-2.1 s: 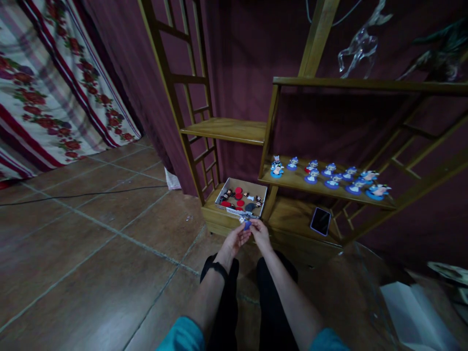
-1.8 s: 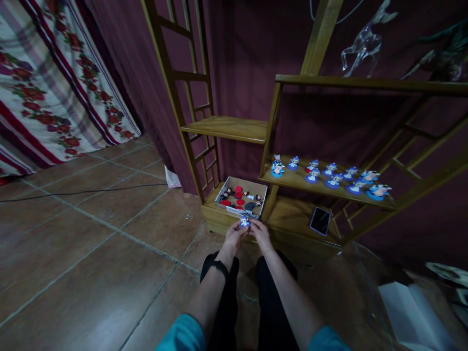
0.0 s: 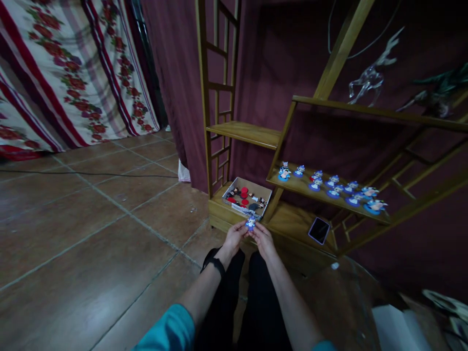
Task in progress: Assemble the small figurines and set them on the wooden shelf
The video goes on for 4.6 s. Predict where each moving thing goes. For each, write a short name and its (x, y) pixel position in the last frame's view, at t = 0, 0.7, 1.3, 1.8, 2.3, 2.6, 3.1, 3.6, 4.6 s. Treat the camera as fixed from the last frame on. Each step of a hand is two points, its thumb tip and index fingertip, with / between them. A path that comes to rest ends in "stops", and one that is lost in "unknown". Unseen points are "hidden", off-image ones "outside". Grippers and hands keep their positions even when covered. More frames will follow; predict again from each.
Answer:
small white and purple figurine on a round blue base: (251, 223) (251, 227) (251, 230) (256, 233) (256, 225) (252, 222) (255, 220) (255, 223) (257, 225)
left hand: (249, 228)/(248, 222) (251, 235)/(248, 226) (252, 239)/(249, 230) (257, 243)/(253, 234) (259, 233)/(257, 225) (255, 229)/(253, 224) (258, 228)/(258, 224) (257, 229)/(256, 224) (258, 232)/(257, 227)
right hand: (254, 228)/(254, 223) (253, 234)/(253, 227) (252, 239)/(254, 229) (257, 243)/(259, 233) (257, 233)/(258, 225) (255, 229)/(256, 222) (258, 228)/(259, 221) (257, 229)/(258, 222) (256, 233)/(256, 224)

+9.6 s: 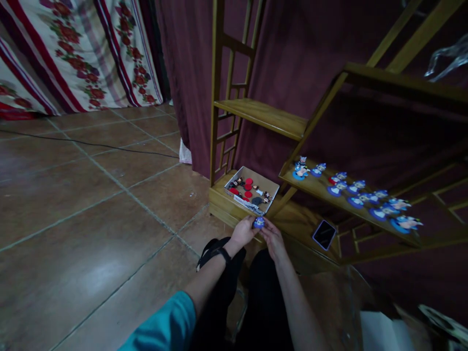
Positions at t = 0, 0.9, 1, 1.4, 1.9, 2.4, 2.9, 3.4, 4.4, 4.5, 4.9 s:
small white and purple figurine on a round blue base: (259, 223) (261, 220) (262, 221) (262, 220) (263, 219) (263, 220) (261, 223) (264, 224) (269, 227) stops

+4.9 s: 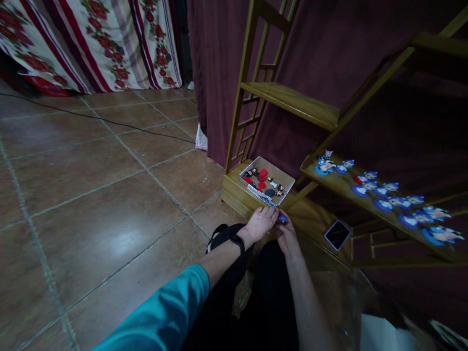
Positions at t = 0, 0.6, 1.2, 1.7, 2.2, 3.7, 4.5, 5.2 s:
small white and purple figurine on a round blue base: (282, 218) (272, 211) (277, 211) (276, 211) (278, 211) (278, 213) (280, 216) (312, 206)
right hand: (276, 225)/(281, 211) (280, 220)/(279, 212) (280, 220)/(280, 213) (280, 220)/(280, 213) (280, 218)/(278, 213) (282, 220)/(280, 214) (278, 219)/(282, 212) (312, 208)/(313, 201)

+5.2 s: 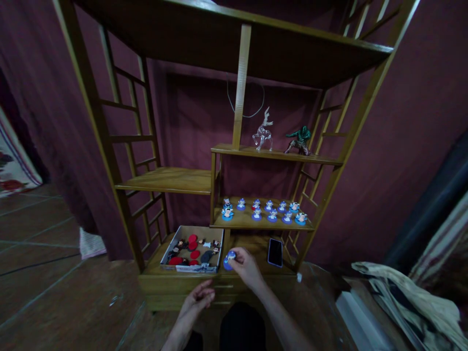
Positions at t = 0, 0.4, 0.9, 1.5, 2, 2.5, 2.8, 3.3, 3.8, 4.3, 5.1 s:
small white and purple figurine on a round blue base: (230, 259) (240, 230) (241, 213) stops
right hand: (230, 262)/(229, 254) (242, 232)/(241, 225) (243, 213)/(241, 209) (247, 215)/(244, 210) (245, 215)/(244, 210) (242, 214)/(242, 211) (242, 215)/(242, 211) (243, 215)/(242, 212) (256, 210)/(255, 208) (259, 215)/(256, 211) (258, 215)/(257, 212)

